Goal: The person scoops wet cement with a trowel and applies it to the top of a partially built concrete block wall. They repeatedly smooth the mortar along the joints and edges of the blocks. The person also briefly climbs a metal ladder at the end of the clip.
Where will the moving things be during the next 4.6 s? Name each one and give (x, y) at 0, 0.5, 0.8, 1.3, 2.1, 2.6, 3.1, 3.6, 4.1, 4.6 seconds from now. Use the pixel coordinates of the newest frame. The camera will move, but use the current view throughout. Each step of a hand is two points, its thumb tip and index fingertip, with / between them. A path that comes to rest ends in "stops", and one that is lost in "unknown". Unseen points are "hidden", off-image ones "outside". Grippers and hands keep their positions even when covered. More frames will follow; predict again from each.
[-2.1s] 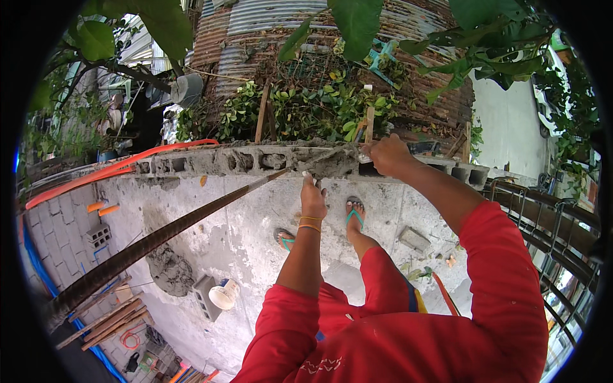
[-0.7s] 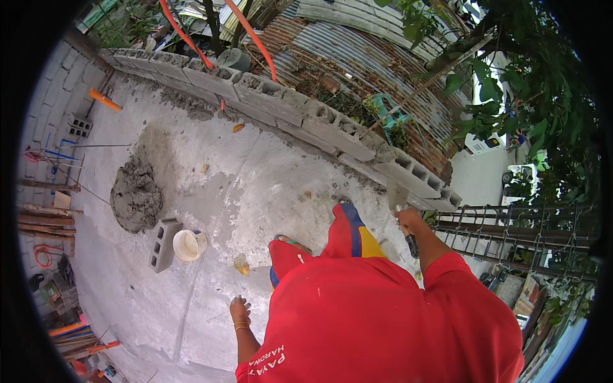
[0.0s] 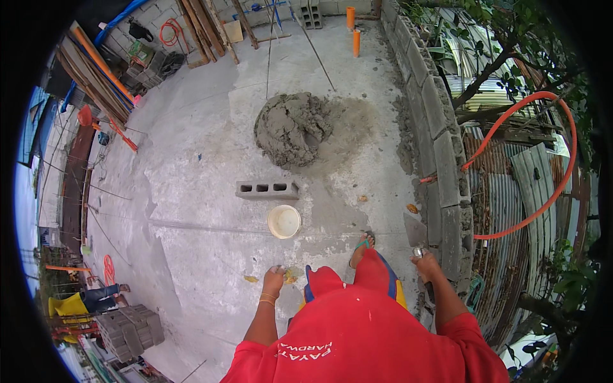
metal trowel with black-tipped wooden handle: (418, 249) (339, 161) (336, 175) (314, 152) (318, 160) (313, 149) (333, 170) (375, 324) outside outside
left hand: (283, 269)/(283, 265) (350, 198)/(348, 199) (344, 204)/(343, 208) (344, 188)/(343, 189) (342, 189)/(341, 190) (337, 190)/(337, 189) (289, 177)/(291, 178) (305, 212)/(309, 209) (397, 262)/(394, 261) (435, 311)/(433, 303)
right hand: (412, 258)/(417, 256) (335, 165)/(343, 163) (329, 182)/(332, 182) (311, 157)/(319, 152) (316, 172)/(316, 170) (311, 157)/(308, 154) (331, 177)/(336, 177) (362, 335)/(366, 334) outside outside

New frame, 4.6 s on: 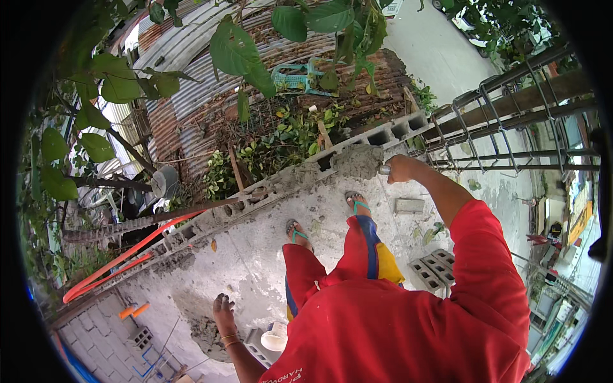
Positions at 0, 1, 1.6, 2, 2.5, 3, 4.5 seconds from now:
metal trowel with black-tipped wooden handle: (377, 168) (391, 148) (369, 162) (346, 171) (299, 238) (186, 301) (191, 325)
left hand: (228, 301)/(227, 296) (330, 335)/(324, 331) (347, 340)/(343, 337) (325, 349)/(325, 346) (328, 363)/(330, 359) (301, 354)/(304, 351) (203, 323)/(205, 321)
right hand: (392, 181)/(391, 171) (399, 163)/(398, 152) (376, 176)/(375, 164) (347, 186)/(353, 173) (301, 240)/(310, 240) (189, 307)/(187, 302) (193, 322)/(191, 322)

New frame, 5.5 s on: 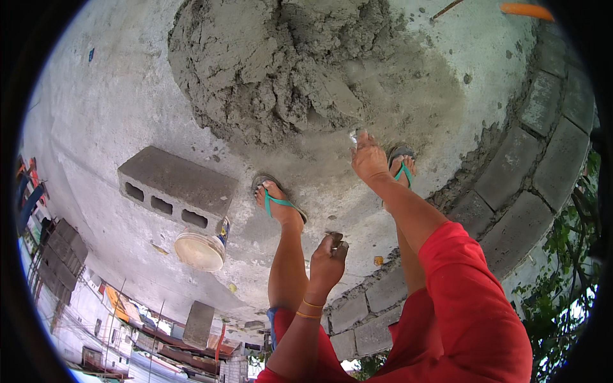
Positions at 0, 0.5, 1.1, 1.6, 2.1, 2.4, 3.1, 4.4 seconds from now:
metal trowel with black-tipped wooden handle: (354, 130) (350, 127) (351, 117) (373, 225) outside outside outside (298, 365)
left hand: (346, 245)/(341, 238) (346, 241)/(341, 234) (350, 244)/(346, 237) (270, 281)/(270, 268) (143, 323)/(142, 308) (198, 350)/(196, 333) (328, 377)/(327, 371) outside
right hand: (352, 148)/(363, 132) (351, 139)/(358, 149) (354, 144)/(353, 143) (381, 253)/(391, 235) outside outside outside (302, 366)/(300, 363)

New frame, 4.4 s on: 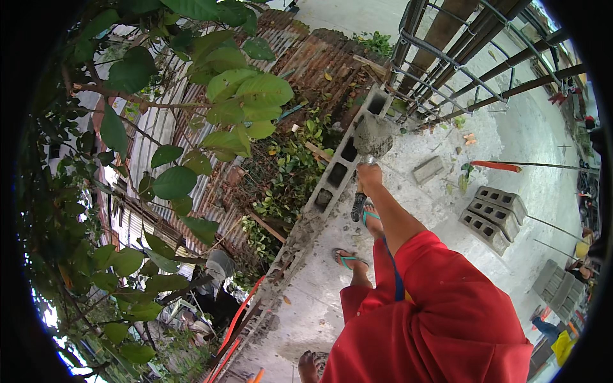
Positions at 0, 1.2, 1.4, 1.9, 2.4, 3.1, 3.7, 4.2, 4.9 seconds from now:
metal trowel with black-tipped wooden handle: (369, 157) (385, 176) (369, 159) (386, 147) (388, 138) (382, 153) (399, 148) (377, 184) (381, 152)
left hand: (311, 351)/(310, 348) (310, 334)/(308, 330) (305, 334)/(304, 330) (307, 330)/(305, 325) (309, 328)/(308, 325) (309, 327)/(308, 323) (310, 330)/(309, 326) (312, 325)/(311, 321) (324, 322)/(323, 318)
right hand: (358, 167)/(361, 169) (368, 189)/(379, 182) (359, 171)/(370, 164) (388, 169)/(390, 164) (393, 157)/(395, 156) (396, 174)/(394, 169) (392, 167)/(399, 158) (369, 199)/(377, 192) (388, 171)/(390, 165)

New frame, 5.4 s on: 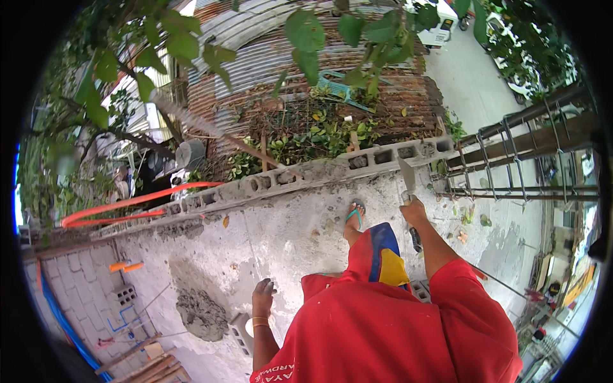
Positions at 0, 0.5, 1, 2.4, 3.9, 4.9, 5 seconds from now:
metal trowel with black-tipped wooden handle: (408, 191) (315, 243) (205, 265) (214, 303) (201, 313) (281, 276) (291, 271)
left hand: (271, 284)/(271, 281) (275, 350)/(276, 348) (215, 333)/(216, 331) (211, 304)/(214, 303) (217, 308)/(218, 306) (199, 287)/(197, 286) (200, 280)/(199, 279)
right hand: (403, 207)/(411, 202) (322, 255)/(325, 245) (214, 272)/(209, 261) (216, 306)/(217, 303) (203, 315)/(203, 314) (272, 292)/(280, 289) (278, 284)/(288, 282)

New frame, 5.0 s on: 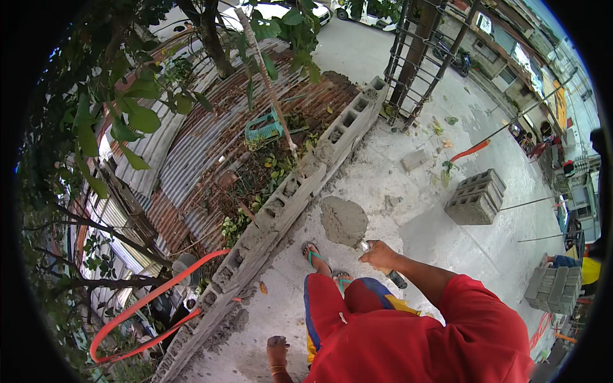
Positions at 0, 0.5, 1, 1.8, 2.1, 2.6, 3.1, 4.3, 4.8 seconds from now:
metal trowel with black-tipped wooden handle: (360, 242) (355, 158) (347, 134) (372, 101) (367, 110) (356, 152) (373, 121) (366, 138) (380, 117)
left hand: (284, 339)/(282, 340) (254, 294)/(252, 289) (271, 280)/(269, 280) (310, 240)/(306, 242) (324, 234)/(320, 239) (290, 248)/(287, 250) (287, 263)/(283, 265) (321, 246)/(315, 248) (342, 254)/(337, 257)
right hand: (360, 261)/(366, 256) (347, 170)/(343, 170) (334, 137)/(339, 142) (382, 109)/(381, 108) (381, 116)/(376, 115) (348, 164)/(348, 159) (375, 133)/(376, 130) (374, 149)/(372, 143) (380, 128)/(384, 124)

